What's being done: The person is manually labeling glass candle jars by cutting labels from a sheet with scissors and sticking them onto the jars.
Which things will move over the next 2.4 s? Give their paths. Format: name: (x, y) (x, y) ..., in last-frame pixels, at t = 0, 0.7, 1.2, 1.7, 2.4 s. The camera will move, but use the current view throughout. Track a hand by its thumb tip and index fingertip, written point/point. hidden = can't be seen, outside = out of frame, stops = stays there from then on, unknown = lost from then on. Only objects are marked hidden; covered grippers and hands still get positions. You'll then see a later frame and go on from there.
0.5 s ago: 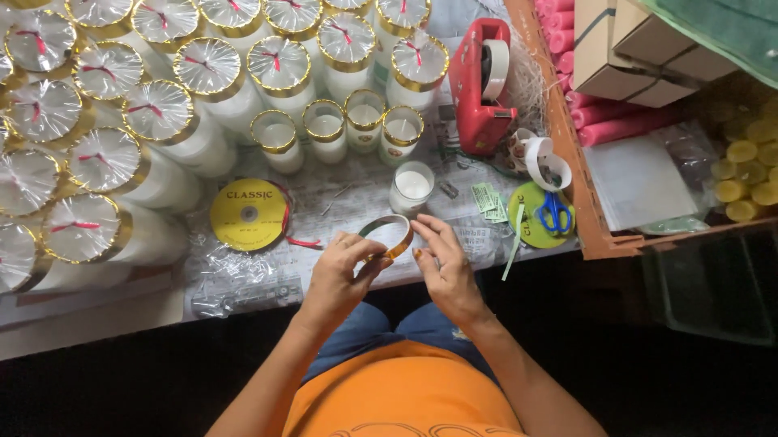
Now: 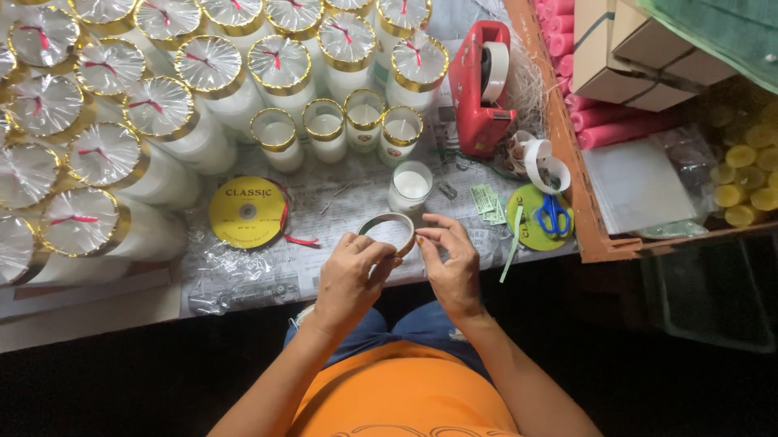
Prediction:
roll of gold tape: (388, 235) (383, 245) (334, 189) (337, 188) (340, 186)
left hand: (395, 257)/(394, 257) (406, 273)/(391, 276) (363, 205)/(340, 217) (367, 201)/(347, 215) (370, 200)/(351, 214)
right hand: (421, 238)/(417, 230) (420, 234)/(425, 233) (446, 200)/(451, 199) (449, 200)/(454, 200) (452, 197)/(457, 197)

